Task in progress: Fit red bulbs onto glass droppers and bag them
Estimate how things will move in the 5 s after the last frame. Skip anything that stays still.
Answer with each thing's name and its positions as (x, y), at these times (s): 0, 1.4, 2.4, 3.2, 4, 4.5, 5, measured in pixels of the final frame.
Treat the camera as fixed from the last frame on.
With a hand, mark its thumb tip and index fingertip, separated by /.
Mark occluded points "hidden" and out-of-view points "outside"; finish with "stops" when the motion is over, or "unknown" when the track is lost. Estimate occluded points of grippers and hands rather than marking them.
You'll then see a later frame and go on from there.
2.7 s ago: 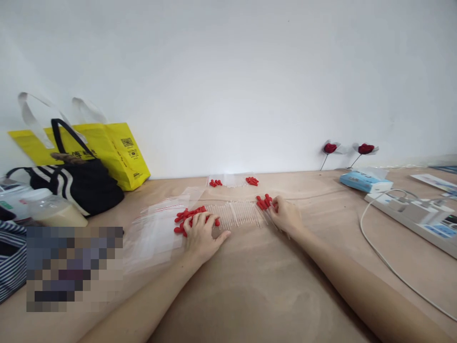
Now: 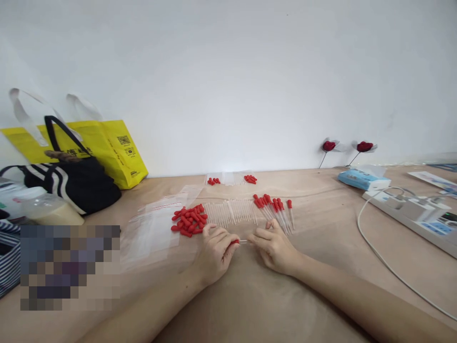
red rubber bulb: hidden hidden (211, 214) (234, 235) (233, 237) (236, 246) (237, 246)
glass dropper tube: hidden hidden hidden (249, 233) (246, 240) (244, 245) (244, 246)
left hand: (236, 242)/(239, 244) (212, 220)/(209, 215) (214, 218)/(215, 219) (232, 238)/(241, 234) (236, 239)/(239, 241) (236, 244)/(242, 247) (238, 245)/(242, 248)
right hand: (260, 242)/(247, 245) (271, 205)/(270, 204) (254, 210)/(255, 211) (259, 239)/(249, 235) (256, 242)/(247, 242) (259, 247)/(249, 247) (255, 247)/(246, 247)

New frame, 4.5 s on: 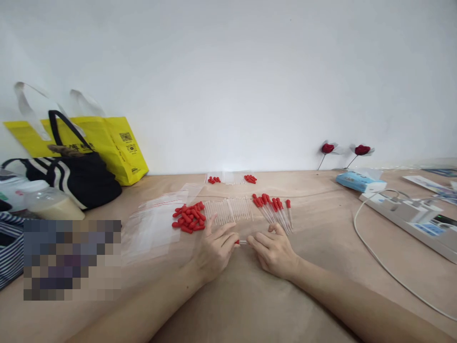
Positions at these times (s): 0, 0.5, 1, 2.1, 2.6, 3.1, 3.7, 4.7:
red rubber bulb: hidden hidden hidden hidden hidden hidden (209, 211) (231, 238)
left hand: (236, 240)/(242, 244) (238, 241)/(242, 245) (235, 236)/(235, 239) (216, 225)/(208, 210) (203, 215)/(201, 215) (202, 216)/(203, 211) (208, 212)/(210, 215) (229, 239)/(237, 232)
right hand: (259, 243)/(248, 243) (255, 243)/(246, 243) (251, 238)/(246, 237) (268, 205)/(270, 209) (255, 206)/(257, 210) (250, 208)/(253, 209) (252, 213)/(254, 215) (258, 236)/(252, 235)

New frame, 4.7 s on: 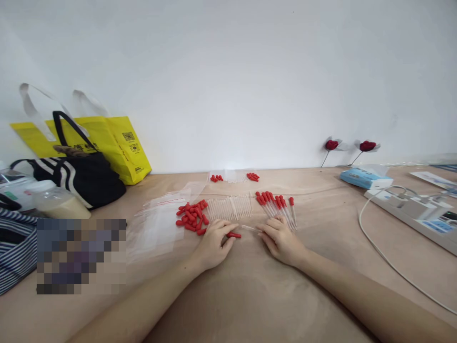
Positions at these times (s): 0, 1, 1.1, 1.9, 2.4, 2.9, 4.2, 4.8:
red rubber bulb: (235, 235) (240, 238) (241, 239) (239, 238) (280, 199) hidden hidden hidden
glass dropper tube: (253, 229) (250, 238) (251, 240) (248, 238) hidden hidden hidden hidden
glass dropper tube: hidden hidden hidden hidden hidden hidden (256, 213) (250, 229)
left hand: (233, 237)/(240, 230) (241, 237)/(244, 240) (242, 239)/(245, 243) (241, 238)/(243, 241) (220, 220)/(220, 213) (215, 212)/(215, 215) (237, 233)/(235, 234) (238, 232)/(241, 231)
right hand: (262, 234)/(255, 232) (266, 240)/(253, 240) (267, 240)/(254, 241) (255, 241)/(250, 242) (279, 201)/(278, 199) (270, 202)/(271, 205) (258, 211)/(257, 213) (263, 234)/(252, 231)

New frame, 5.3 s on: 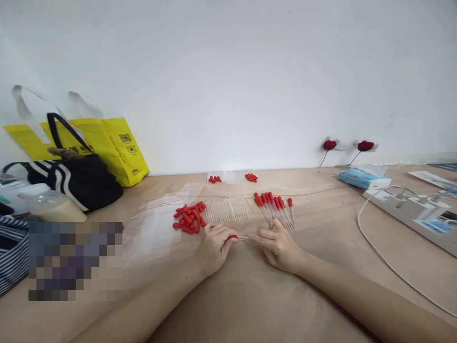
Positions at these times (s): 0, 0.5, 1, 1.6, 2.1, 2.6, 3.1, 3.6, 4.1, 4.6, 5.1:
red rubber bulb: (233, 237) (236, 240) (235, 239) (252, 200) stops
glass dropper tube: (246, 238) (246, 240) (244, 239) hidden hidden hidden (259, 215) stops
glass dropper tube: hidden hidden hidden hidden hidden hidden (259, 238) (254, 241) (247, 233) (245, 237) (246, 245)
left hand: (236, 237)/(238, 241) (239, 242)/(239, 247) (237, 240)/(241, 244) (214, 223)/(214, 212) (205, 219)/(205, 220) (209, 217)/(206, 222) (228, 243)/(230, 246) (236, 237)/(239, 237) (233, 234)/(235, 235) (235, 235)/(239, 236) (240, 246)/(241, 248)
right hand: (261, 241)/(248, 239) (261, 242)/(250, 242) (252, 241)/(248, 242) (259, 209)/(259, 207) (251, 204)/(255, 205) (249, 204)/(250, 205) (271, 239)/(271, 242) (260, 238)/(263, 240) (254, 234)/(253, 238) (252, 239)/(250, 243) (252, 244)/(250, 248)

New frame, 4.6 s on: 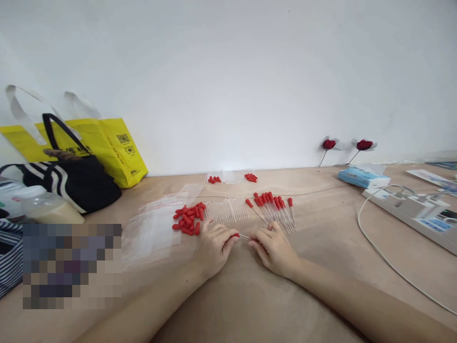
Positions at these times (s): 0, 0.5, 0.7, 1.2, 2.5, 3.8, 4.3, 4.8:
red rubber bulb: (236, 235) (238, 246) (238, 246) (233, 232) hidden hidden hidden hidden
red rubber bulb: hidden hidden hidden hidden hidden (228, 236) (229, 238) (232, 245)
left hand: (236, 236)/(240, 237) (241, 247)/(242, 249) (241, 247)/(242, 250) (235, 242)/(236, 228) (202, 229)/(191, 229) (229, 238)/(231, 238) (231, 238)/(234, 239) (233, 245)/(237, 247)
right hand: (253, 240)/(250, 244) (253, 245)/(250, 248) (251, 244)/(248, 248) (257, 238)/(253, 239) (244, 208)/(249, 210) (256, 241)/(251, 242) (252, 246)/(249, 250) (258, 245)/(250, 248)

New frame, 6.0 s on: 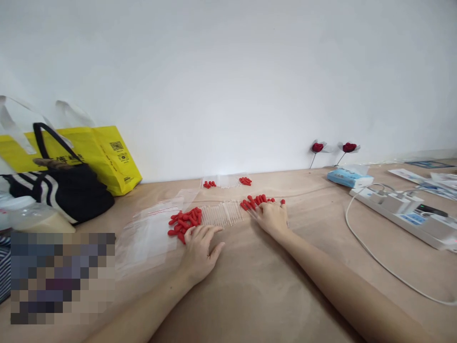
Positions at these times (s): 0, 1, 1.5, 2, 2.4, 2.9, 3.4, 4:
red rubber bulb: hidden hidden hidden (211, 216) (227, 242) (229, 240) (233, 239) (236, 250)
glass dropper tube: hidden hidden hidden hidden (256, 229) (252, 232) (247, 239) (246, 248)
left hand: (220, 241)/(222, 231) (198, 224)/(195, 221) (203, 213)/(196, 215) (213, 219)/(212, 220) (225, 244)/(227, 245) (230, 241)/(234, 243) (235, 241)/(238, 239) (238, 250)/(240, 254)
right hand: (260, 208)/(260, 215) (241, 208)/(244, 211) (241, 209)/(241, 210) (249, 209)/(246, 210) (273, 235)/(257, 229) (264, 235)/(252, 230) (257, 243)/(246, 239) (257, 247)/(250, 249)

